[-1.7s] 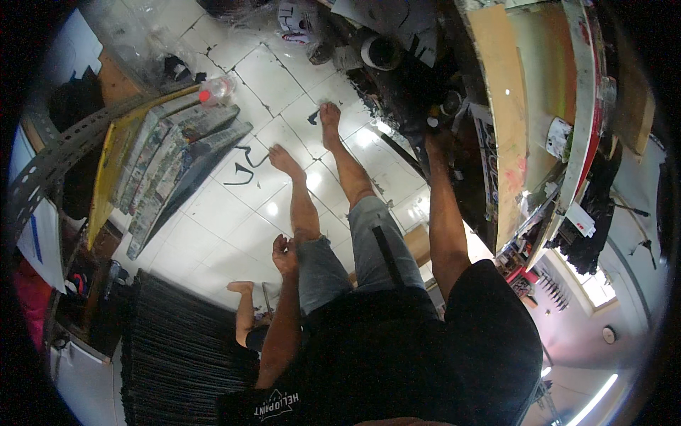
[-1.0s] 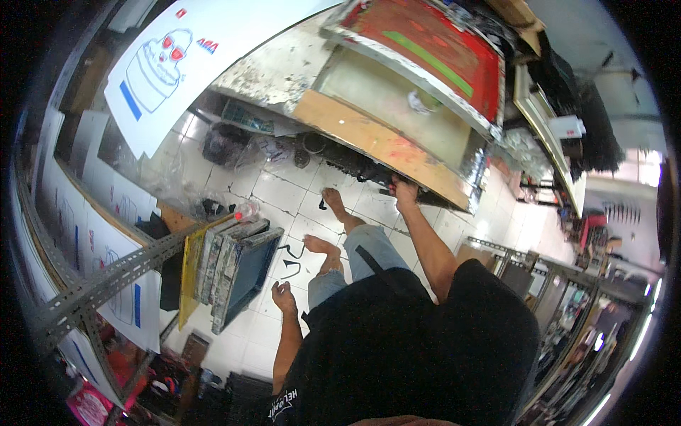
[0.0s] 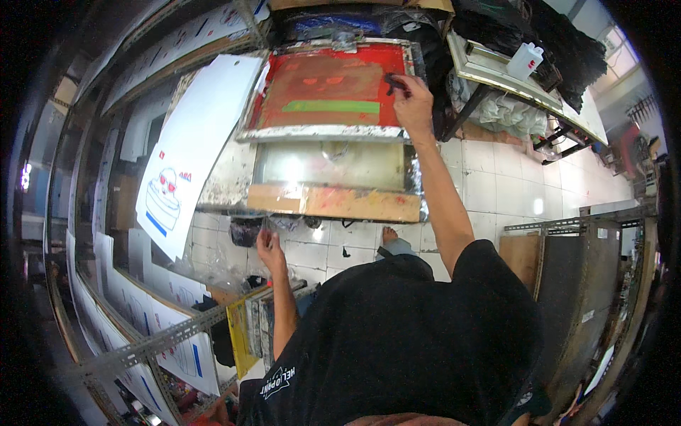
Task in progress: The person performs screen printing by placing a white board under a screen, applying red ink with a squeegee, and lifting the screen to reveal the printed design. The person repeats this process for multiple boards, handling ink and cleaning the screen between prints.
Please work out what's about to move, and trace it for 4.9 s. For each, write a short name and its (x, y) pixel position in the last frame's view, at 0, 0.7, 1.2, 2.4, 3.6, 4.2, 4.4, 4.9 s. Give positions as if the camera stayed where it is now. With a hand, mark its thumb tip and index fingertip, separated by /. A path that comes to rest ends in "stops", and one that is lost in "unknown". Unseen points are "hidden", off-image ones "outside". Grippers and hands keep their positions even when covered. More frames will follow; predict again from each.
small dark rag: (394, 83) (364, 88) stops
white plastic solvent bottle: (525, 61) (525, 61) (526, 72) (406, 66) (402, 65) (410, 47) (454, 38) (501, 48)
left hand: (277, 234)/(264, 228) (299, 176)/(275, 183) (302, 179)/(276, 184) (255, 173)/(239, 183) (248, 170)/(234, 186) (244, 174)/(229, 189) (243, 177)/(228, 191) (240, 182)/(224, 196)
right hand: (399, 90)/(396, 79) (499, 58)/(521, 69) (528, 73)/(532, 72) (399, 70)/(389, 60) (397, 79)/(390, 65) (416, 63)/(429, 46) (453, 45)/(475, 42) (487, 49)/(512, 65)

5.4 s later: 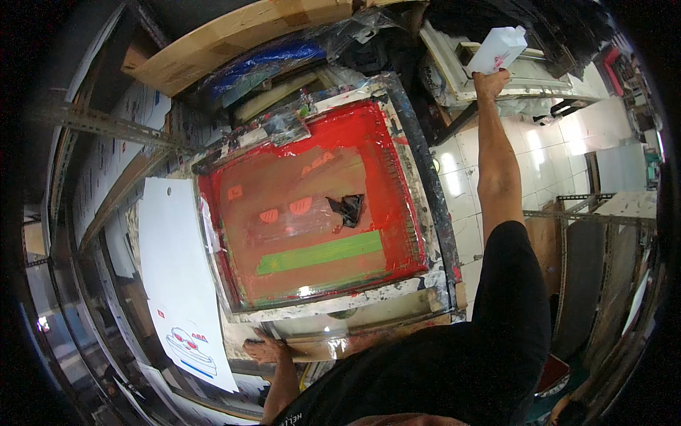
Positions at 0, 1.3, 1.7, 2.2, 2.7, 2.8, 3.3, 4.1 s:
small dark rag: (347, 209) (337, 228) (276, 252) (292, 243) (281, 247) (281, 245) (255, 253) (358, 226)
white plastic solvent bottle: (497, 51) (492, 76) stops
left hand: (256, 329)/(247, 342) (259, 323)/(251, 339) (261, 318)/(253, 335) (260, 316)/(250, 328) (260, 314)/(240, 314) (259, 315)/(240, 316) (263, 315)/(243, 315) (254, 298)/(242, 289)
right hand: (475, 71)/(500, 71) (329, 250)/(340, 219) (280, 269)/(286, 240) (289, 258)/(301, 231) (279, 260)/(289, 232) (284, 258)/(291, 231) (258, 268)/(263, 242) (333, 237)/(352, 214)

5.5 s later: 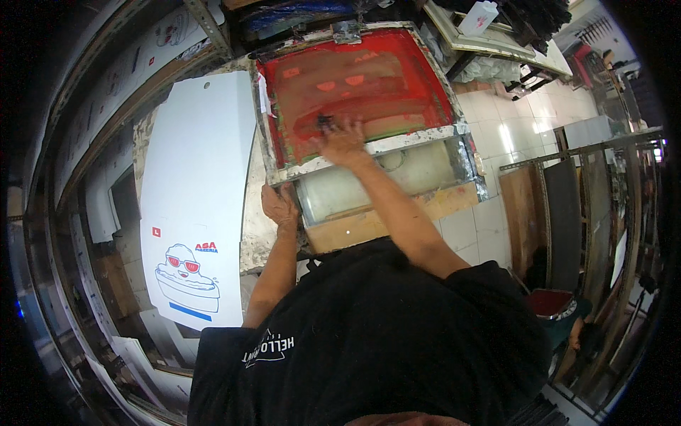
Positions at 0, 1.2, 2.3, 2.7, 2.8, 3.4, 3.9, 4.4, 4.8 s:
small dark rag: (326, 122) (312, 121) (344, 115) (425, 99) (394, 100) (460, 103) hidden hidden hidden
red-inked printing screen frame: (351, 95) (354, 94) (357, 92) (356, 93) (353, 94) (355, 90) (362, 74) stops
left hand: (285, 184)/(275, 188) (285, 183)/(277, 186) (287, 183)/(276, 182) (283, 185)/(275, 189) (281, 186)/(274, 189) (267, 181)/(267, 178) (253, 154)/(248, 148) (258, 166)/(251, 158) (261, 166)/(255, 158)
right hand: (321, 138)/(331, 117) (307, 135)/(313, 117) (324, 133)/(344, 111) (399, 105)/(413, 97) (375, 112)/(388, 101) (466, 119)/(463, 109) (458, 115)/(450, 102) (439, 110)/(420, 101) (369, 113)/(350, 108)

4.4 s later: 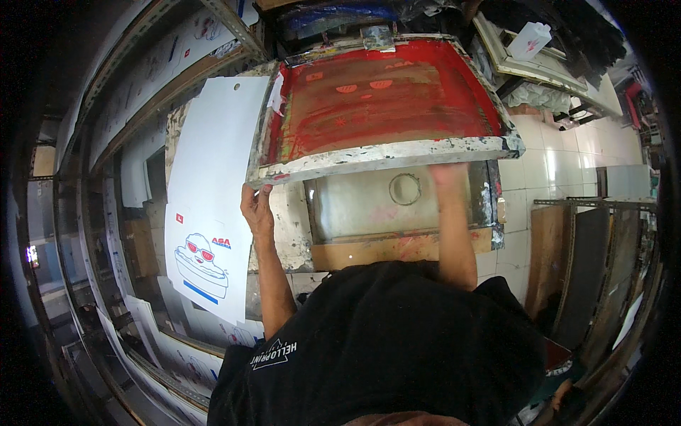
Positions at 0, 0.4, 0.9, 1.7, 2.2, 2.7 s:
small dark rag: hidden hidden hidden (488, 232) (447, 281) (421, 231)
red-inked printing screen frame: (377, 104) (375, 105) (376, 104) (381, 100) (375, 71) (385, 54)
left hand: (266, 187)/(261, 177) (269, 187)/(265, 178) (271, 189)/(267, 180) (254, 177)/(254, 169) (243, 150)/(241, 147) (234, 136)/(231, 128)
right hand: (465, 143)/(447, 129) (386, 141)/(368, 132) (421, 136)/(404, 127) (485, 236)/(489, 230) (447, 284)/(451, 280) (415, 238)/(423, 236)

